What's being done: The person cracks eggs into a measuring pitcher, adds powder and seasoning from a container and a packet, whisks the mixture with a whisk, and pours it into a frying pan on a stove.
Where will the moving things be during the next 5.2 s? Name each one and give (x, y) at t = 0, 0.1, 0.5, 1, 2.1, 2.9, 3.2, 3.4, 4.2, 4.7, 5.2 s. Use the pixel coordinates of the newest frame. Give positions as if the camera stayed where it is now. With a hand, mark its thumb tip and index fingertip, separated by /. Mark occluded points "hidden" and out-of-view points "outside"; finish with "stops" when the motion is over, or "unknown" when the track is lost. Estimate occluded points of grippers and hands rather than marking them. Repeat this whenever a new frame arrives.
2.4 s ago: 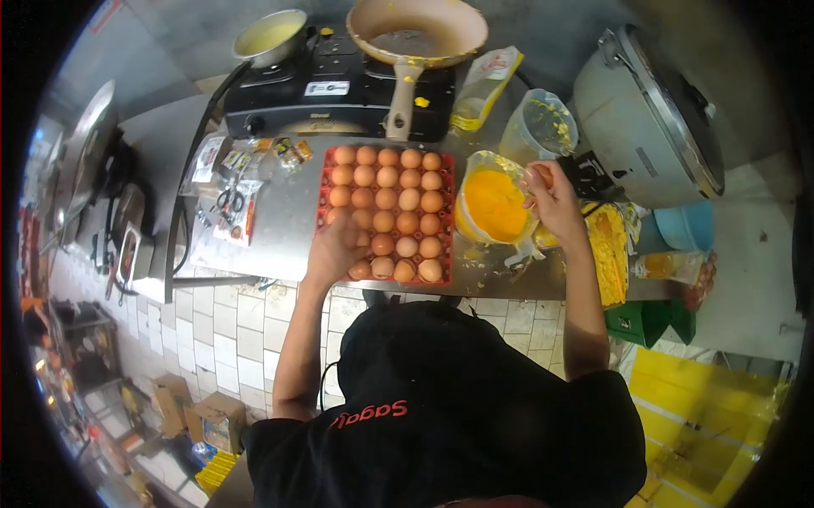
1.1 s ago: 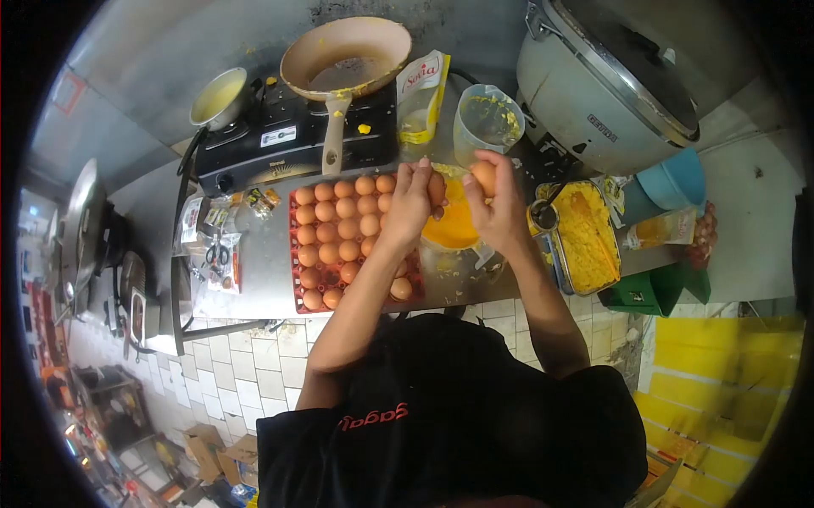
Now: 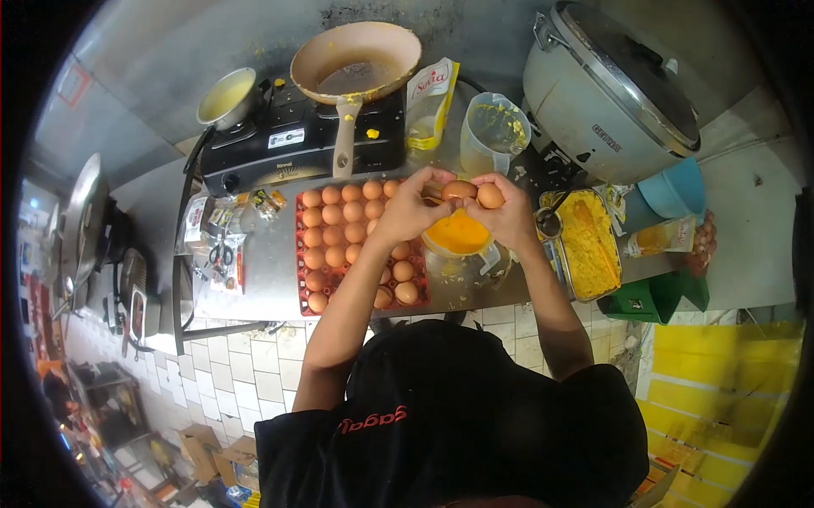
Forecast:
brown egg: (490, 196) (490, 198) (494, 196) (498, 196) (406, 248) (493, 201) (492, 203) (497, 204) (443, 220) (467, 219) (499, 215)
brown egg: hidden hidden hidden hidden (382, 239) (451, 203) (458, 202) (466, 200) (400, 211) hidden hidden
brown egg: (380, 274) (380, 274) (380, 274) (380, 274) (380, 274) (380, 274) (380, 274) (380, 274) (380, 274) (387, 263) (396, 249)
left hand: (456, 206)/(451, 180) (456, 206)/(453, 182) (458, 202)/(457, 177) (457, 199)/(481, 170) (369, 229)/(383, 229) (442, 188)/(453, 190) (460, 212)/(460, 192) (458, 214)/(458, 189) (403, 230)/(411, 191) (385, 279)/(380, 265) (390, 252)/(383, 236)
right hand: (466, 202)/(476, 185) (468, 204)/(478, 186) (472, 203)/(480, 184) (481, 199)/(483, 181) (392, 257)/(382, 226) (474, 208)/(483, 180) (468, 217)/(470, 194) (472, 213)/(481, 191) (423, 233)/(414, 201) (446, 227)/(447, 204) (484, 220)/(490, 200)

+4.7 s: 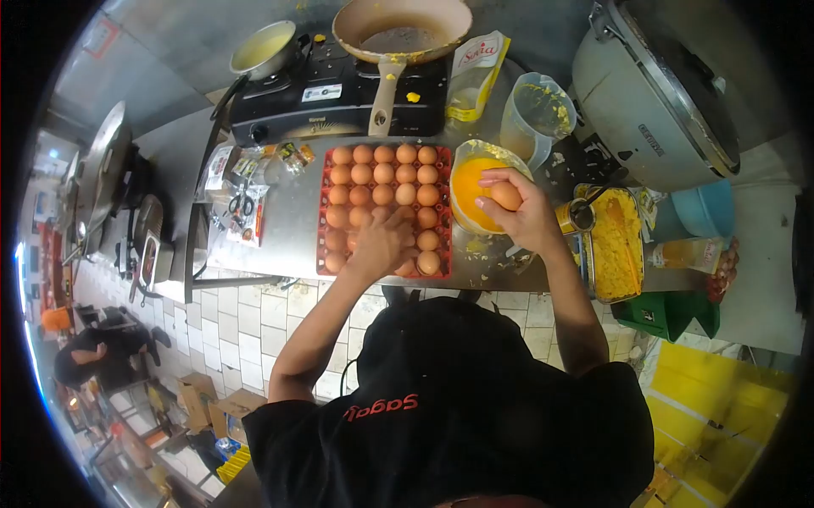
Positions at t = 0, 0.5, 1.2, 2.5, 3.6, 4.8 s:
brown egg: (505, 196) (536, 197) (532, 183) (525, 183) (526, 197) (536, 172)
brown egg: (417, 229) (428, 217) (501, 179) (497, 166) hidden hidden
brown egg: (429, 240) (429, 240) (429, 240) (429, 240) (452, 190) (500, 164)
left hand: (408, 247)/(406, 231) (420, 219)/(414, 201) (493, 160)/(502, 156) (491, 188)/(513, 153) (452, 193)/(445, 173) (494, 179)/(498, 151)
right hand: (482, 200)/(485, 177) (521, 200)/(530, 180) (511, 190)/(517, 163) (501, 185)/(511, 164) (516, 200)/(525, 175) (514, 172)/(522, 158)

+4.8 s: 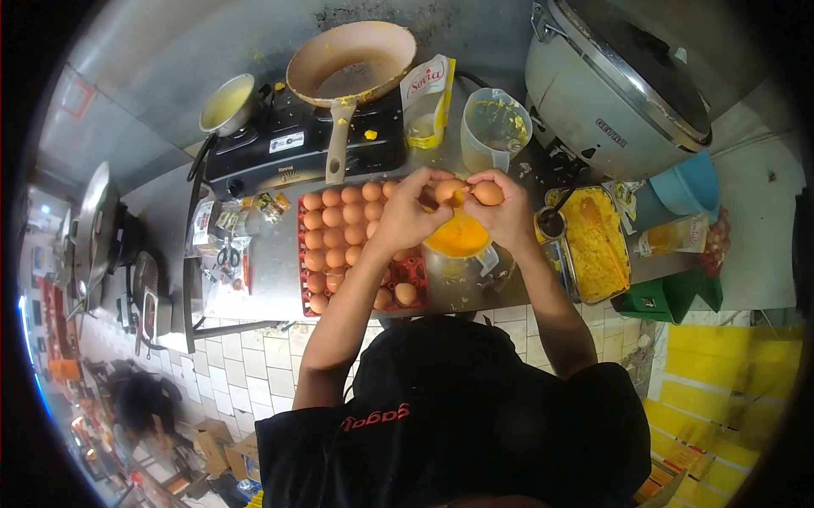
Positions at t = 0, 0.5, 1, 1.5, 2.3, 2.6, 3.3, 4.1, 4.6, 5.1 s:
brown egg: (488, 193) (492, 191) (433, 239) (517, 200) (479, 202) (484, 193) (496, 196) (394, 245) (488, 210) (487, 200)
brown egg: (450, 192) (453, 188) (393, 262) (404, 273) stops
brown egg: (397, 253) (397, 253) hidden hidden (437, 200) (443, 198) (449, 199) (415, 234) (401, 250) (401, 250)
left hand: (448, 207)/(448, 179) (443, 202)/(460, 174) (399, 280)/(400, 241) (406, 251)/(394, 231) (426, 186)/(438, 183) (431, 184)/(442, 183) (447, 213)/(455, 189) (378, 253)/(374, 237) (374, 259)/(368, 237) (379, 264)/(371, 242)
right hand: (466, 198)/(473, 182) (477, 195)/(474, 176) (421, 255)/(407, 225) (494, 201)/(501, 185) (456, 208)/(470, 178) (464, 203)/(473, 175) (482, 206)/(478, 188) (405, 250)/(392, 236) (464, 219)/(474, 203) (488, 216)/(493, 198)

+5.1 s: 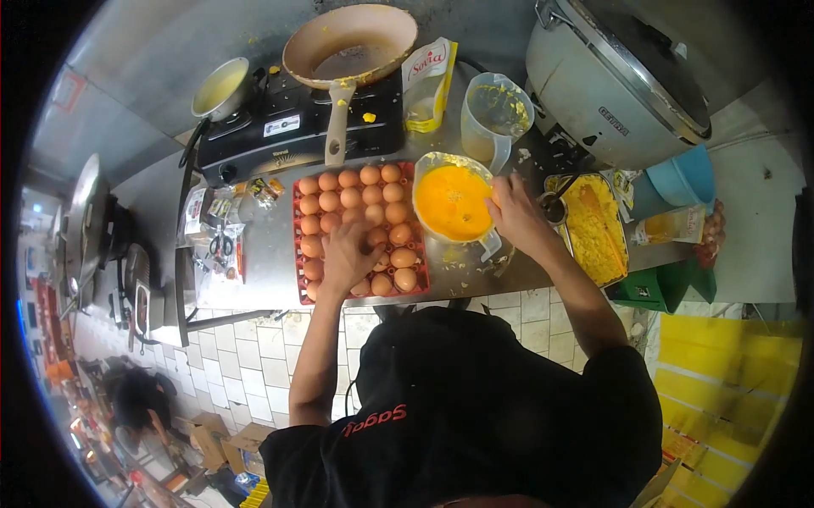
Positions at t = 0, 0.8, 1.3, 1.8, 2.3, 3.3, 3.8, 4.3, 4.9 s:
brown egg: (492, 183) (491, 164) (472, 185) (381, 252) (367, 248) stops
long metal spoon: (563, 188) (563, 188) (563, 188) (563, 188) (563, 188) (581, 214) (577, 224) (579, 205) (569, 218)
small jar with yellow label: (551, 210) (551, 210) (551, 210) (551, 210) (551, 210) (549, 216) (549, 222) (540, 230) (535, 229)
left hand: (379, 249)/(371, 226) (363, 246)/(352, 233) (293, 244)/(285, 232) (290, 271)/(283, 261) (301, 259)/(291, 245) (562, 227)/(542, 196) (560, 235)/(548, 206) (552, 242)/(545, 208) (549, 242)/(543, 208)
right hand: (493, 200)/(498, 182) (461, 171)/(480, 156) (443, 187)/(455, 166) (365, 267)/(360, 242) (487, 234)/(491, 227) (574, 215)/(576, 204) (571, 230)/(566, 218) (574, 206)/(567, 205) (564, 224)/(559, 221)

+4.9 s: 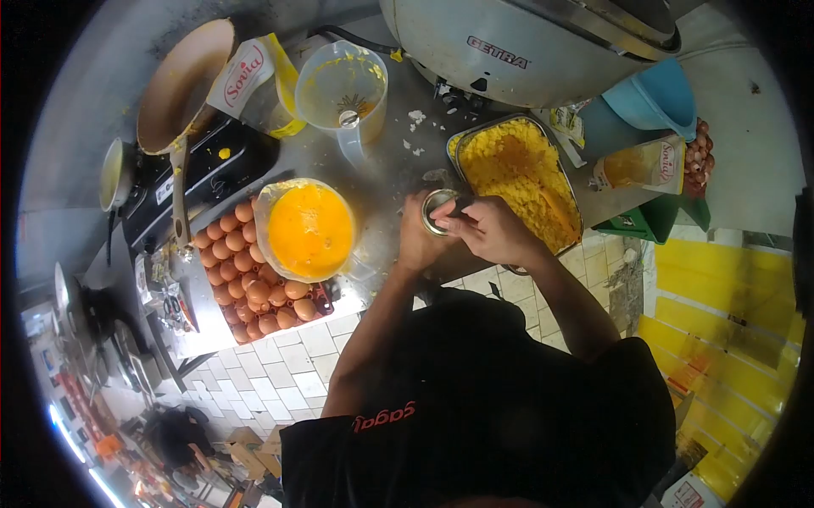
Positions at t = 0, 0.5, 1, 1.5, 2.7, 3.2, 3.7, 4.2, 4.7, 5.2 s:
long metal spoon: (458, 210) (485, 193) (490, 199) (336, 268) (465, 247) (436, 239) (477, 199) (487, 207) (330, 275) (357, 265)
left hand: (457, 227)/(436, 191) (461, 228)/(430, 192) (449, 246)/(399, 203) (417, 312)/(404, 254) (431, 301)/(417, 246) (457, 236)/(422, 188) (459, 235)/(430, 191) (454, 258)/(412, 200) (413, 324)/(400, 266) (407, 329)/(399, 272)
right hand: (448, 222)/(443, 218) (509, 173)/(504, 168) (529, 186)/(528, 173) (385, 278)/(377, 270) (512, 259)/(522, 240) (440, 240)/(435, 232) (491, 187)/(488, 183) (516, 191)/(514, 187) (378, 281)/(367, 275) (409, 275)/(408, 258)

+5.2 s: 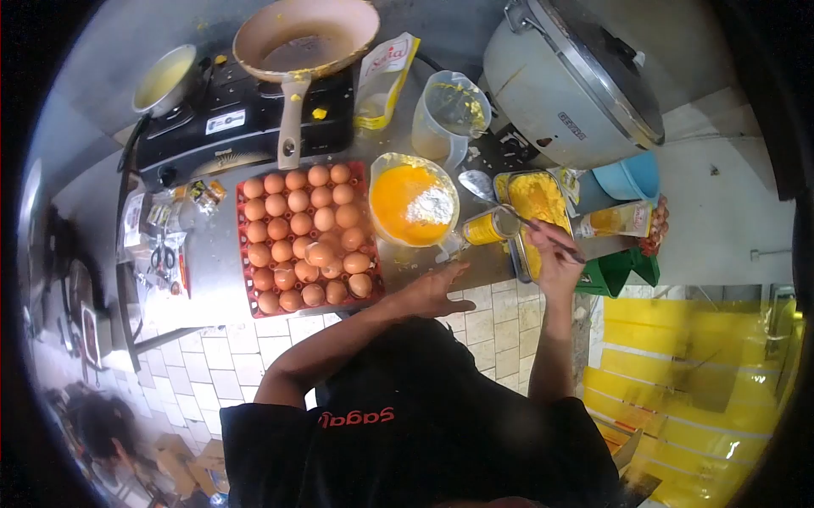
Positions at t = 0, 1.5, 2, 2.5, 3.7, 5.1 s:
clear seasoning packet: (568, 185) (621, 193) (493, 224) (469, 224) (469, 223) (474, 229)
left hand: (468, 309)/(465, 261) (539, 250)/(529, 221) (514, 240)/(502, 214) (476, 235)/(472, 215) (476, 238)/(473, 219) (484, 242)/(477, 219)
right hand: (534, 235)/(537, 224) (631, 201)/(627, 199) (509, 203)/(510, 204) (478, 195)/(483, 199) (478, 194)/(485, 198) (481, 203)/(488, 208)

